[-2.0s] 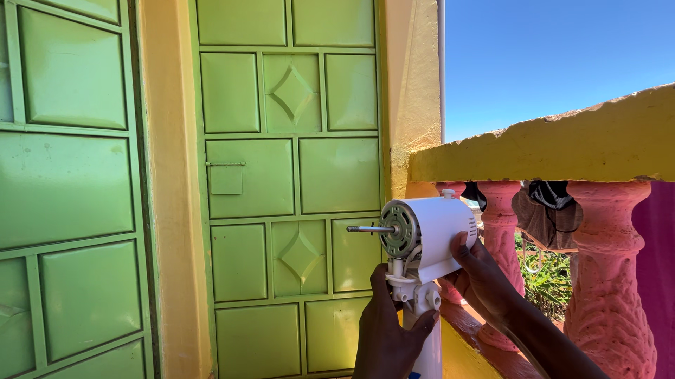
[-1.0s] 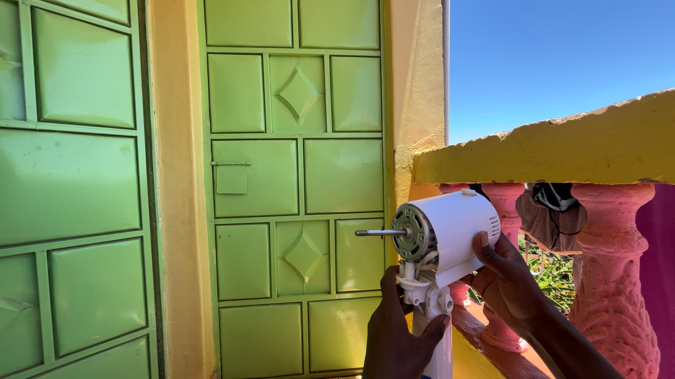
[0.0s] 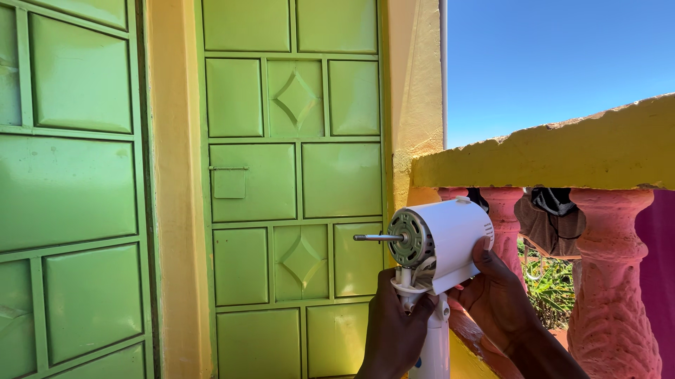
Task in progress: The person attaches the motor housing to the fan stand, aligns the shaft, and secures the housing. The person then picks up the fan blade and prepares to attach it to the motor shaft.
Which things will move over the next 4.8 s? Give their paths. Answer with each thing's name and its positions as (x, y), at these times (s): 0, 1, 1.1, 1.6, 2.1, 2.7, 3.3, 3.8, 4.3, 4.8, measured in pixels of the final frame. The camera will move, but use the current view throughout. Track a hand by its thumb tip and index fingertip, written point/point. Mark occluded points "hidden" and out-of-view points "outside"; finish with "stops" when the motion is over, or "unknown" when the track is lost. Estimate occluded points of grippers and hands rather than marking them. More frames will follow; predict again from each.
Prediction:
white cylindrical motor housing: (456, 238) (458, 240) (457, 240) (458, 237) (448, 232) (453, 227) (461, 234) (468, 228) (461, 234) (457, 238)
left hand: (436, 293)/(410, 268) (432, 297)/(413, 275) (438, 294)/(411, 274) (392, 283)/(413, 263) (398, 274)/(412, 269) (407, 280)/(420, 292) (405, 278)/(412, 285) (411, 282)/(421, 286) (404, 279)/(419, 281) (404, 280)/(423, 275)
right hand: (484, 245)/(460, 236) (485, 250)/(459, 241) (480, 253)/(454, 240) (478, 261)/(455, 249) (435, 281)/(474, 210) (452, 271)/(471, 202) (439, 288)/(467, 241) (494, 244)/(466, 237) (483, 246)/(456, 241) (482, 255)/(448, 245)

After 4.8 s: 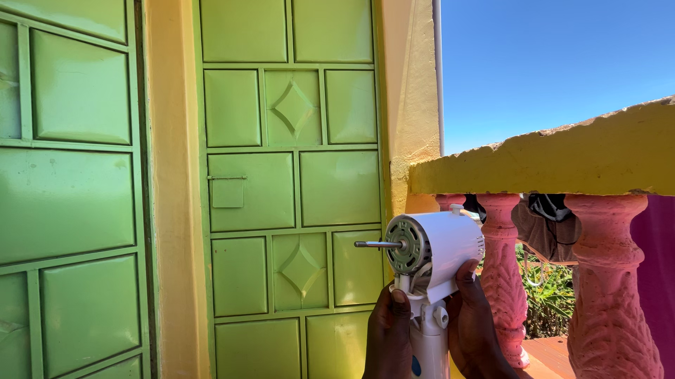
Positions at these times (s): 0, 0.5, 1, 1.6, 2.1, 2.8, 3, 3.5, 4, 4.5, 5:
white cylindrical motor housing: (449, 245) (439, 246) (454, 246) (462, 241) (453, 241) (460, 242) (460, 242) (466, 246) (453, 246) (440, 248) (402, 230)
white fan stand with motor: (429, 347) (424, 349) (434, 347) (444, 348) (441, 348) (451, 349) (454, 352) (458, 353) (453, 351) (441, 356) (431, 353)
left hand: (397, 289)/(417, 284) (388, 292)/(404, 279) (403, 289)/(415, 278) (431, 286)/(449, 283) (433, 287)/(443, 278) (446, 296)/(434, 283) (449, 297)/(436, 287) (455, 293)/(437, 281) (435, 288)/(398, 266) (445, 313)/(420, 270) (434, 286)/(398, 266)
right hand: (474, 263)/(442, 253) (454, 272)/(441, 263) (474, 234)/(449, 228) (485, 208)/(464, 208) (473, 203)/(450, 209) (473, 201)/(449, 211) (471, 200)/(449, 210) (488, 210)/(462, 222) (481, 210)/(453, 220) (471, 215)/(439, 236) (444, 210)/(424, 218)

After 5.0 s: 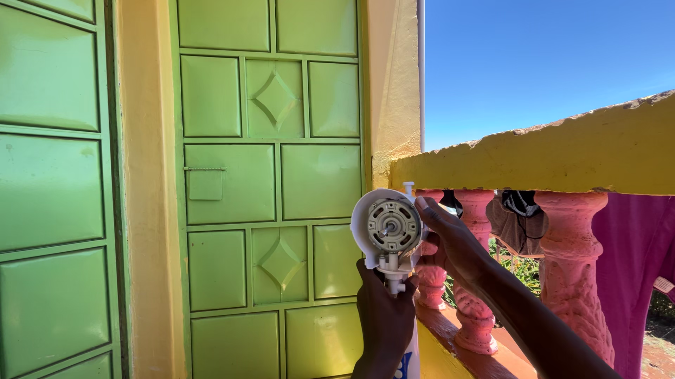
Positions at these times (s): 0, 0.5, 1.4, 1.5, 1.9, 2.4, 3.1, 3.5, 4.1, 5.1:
white cylindrical motor housing: (383, 223) (399, 227) (394, 221) stops
white fan stand with motor: (408, 342) (399, 340) (394, 322) (396, 324) outside stops
left hand: (412, 278)/(378, 259) (413, 290)/(375, 257) (385, 261)/(378, 256) (386, 263)/(382, 263) (372, 318)/(381, 317) outside outside outside outside outside
right hand: (424, 204)/(404, 212) (423, 226)/(404, 235) (409, 253)/(406, 255) (406, 253)/(401, 259) (416, 297)/(406, 296) outside outside outside outside outside

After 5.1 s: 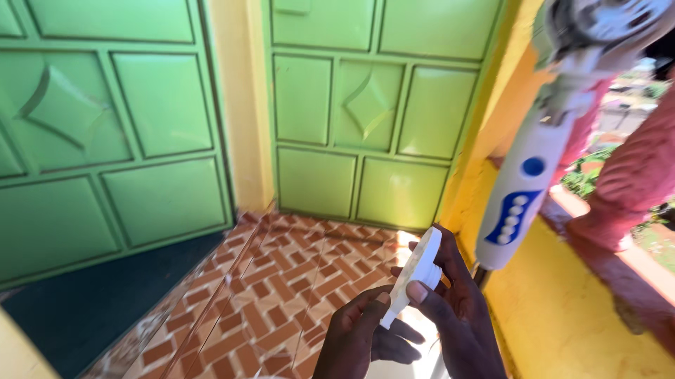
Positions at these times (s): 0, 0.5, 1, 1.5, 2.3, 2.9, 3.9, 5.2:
white cylindrical motor housing: (601, 21) (601, 21) (601, 21) (601, 21) (553, 23) (578, 4) outside outside
white fan stand with motor: (527, 179) (527, 179) (527, 179) (525, 166) (528, 171) (541, 172) (549, 154) (550, 173)
round white perforated motor cover: (415, 276) outside outside outside outside outside outside outside
left hand: (382, 296)/(402, 289) (471, 198)/(482, 199) (531, 123)/(507, 90) (568, 122)/(558, 113) (582, 119)/(544, 91) (601, 128)/(560, 102) outside (606, 57)/(518, 16)
right hand: (416, 289)/(437, 233) outside outside outside outside outside (625, 21)/outside outside

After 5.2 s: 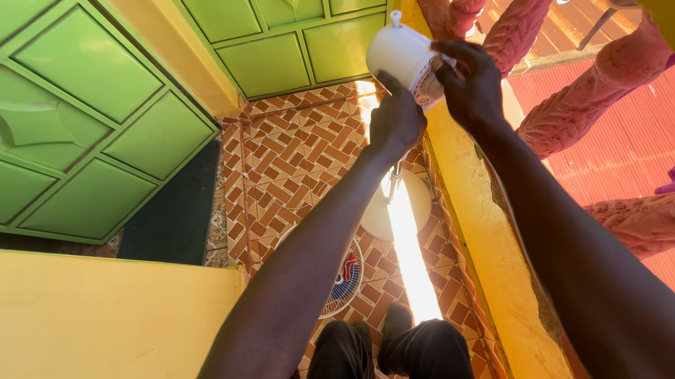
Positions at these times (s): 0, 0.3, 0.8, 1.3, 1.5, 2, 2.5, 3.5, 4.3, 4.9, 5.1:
white cylindrical motor housing: (397, 57) (419, 36) (432, 16) outside outside outside outside outside outside outside outside
white fan stand with motor: (399, 163) (413, 160) (424, 134) (412, 113) (403, 95) (401, 79) (397, 79) (390, 78) (388, 78) (381, 79) hidden
round white perforated motor cover: (428, 82) (437, 85) (442, 76) (438, 62) (445, 53) (453, 55) (453, 56) (446, 50) (443, 53) (432, 57) (431, 60)
left hand: (416, 108)/(375, 72) (415, 117)/(411, 114) (429, 106)/(408, 122) (426, 50)/(399, 1) (437, 46)/outside (436, 8)/(419, 26) (442, 10)/(424, 24) (429, 21)/(409, 33) (408, 8)/(406, 32) (401, 29)/(399, 41) (396, 32)/(395, 43)
right hand: (436, 67)/(438, 45) (442, 84)/(441, 46) (446, 66)/(447, 42) (426, 55)/(441, 44) (430, 55)/(465, 31) (436, 44)/(473, 44) (446, 31)/(474, 42) (424, 39)/(469, 43) (392, 51)/(462, 41) (386, 49)/(451, 48) (381, 47)/(447, 45)

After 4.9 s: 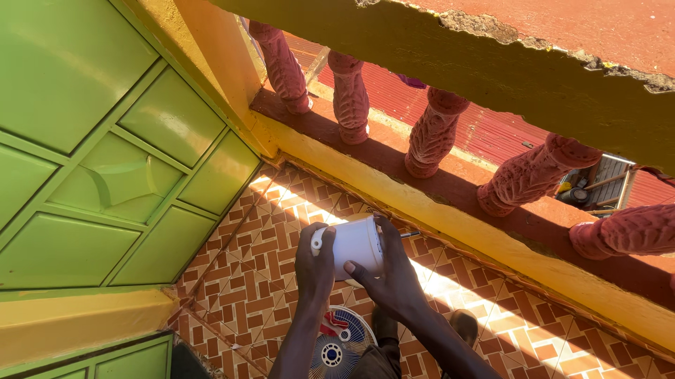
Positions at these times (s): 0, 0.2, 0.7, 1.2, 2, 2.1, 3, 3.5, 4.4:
white cylindrical motor housing: (351, 247) (351, 252) (352, 253) (350, 249) (347, 245) (348, 245) (339, 239) (344, 246) (336, 235)
white fan stand with motor: (354, 279) hidden hidden hidden hidden hidden (369, 271) (393, 268) (377, 270)
round white perforated motor cover: (378, 242) (380, 246) (379, 249) (375, 241) (372, 232) (371, 232) (373, 233) (379, 244) (366, 229)
left hand: (330, 230)/(327, 227) (328, 234)/(326, 231) (340, 234)/(333, 231) (337, 226)/(330, 225) (330, 224)/(327, 226) (332, 223)/(327, 226) (320, 217)/(324, 214) (326, 226)/(330, 220) (317, 223)/(325, 224)
right hand: (347, 268)/(377, 218) (345, 273)/(372, 218) (345, 285)/(375, 217) (344, 279)/(374, 219) (348, 272)/(375, 223) (348, 272)/(375, 224) (379, 246)/(400, 218) (370, 245)/(378, 216) (380, 255)/(378, 224)

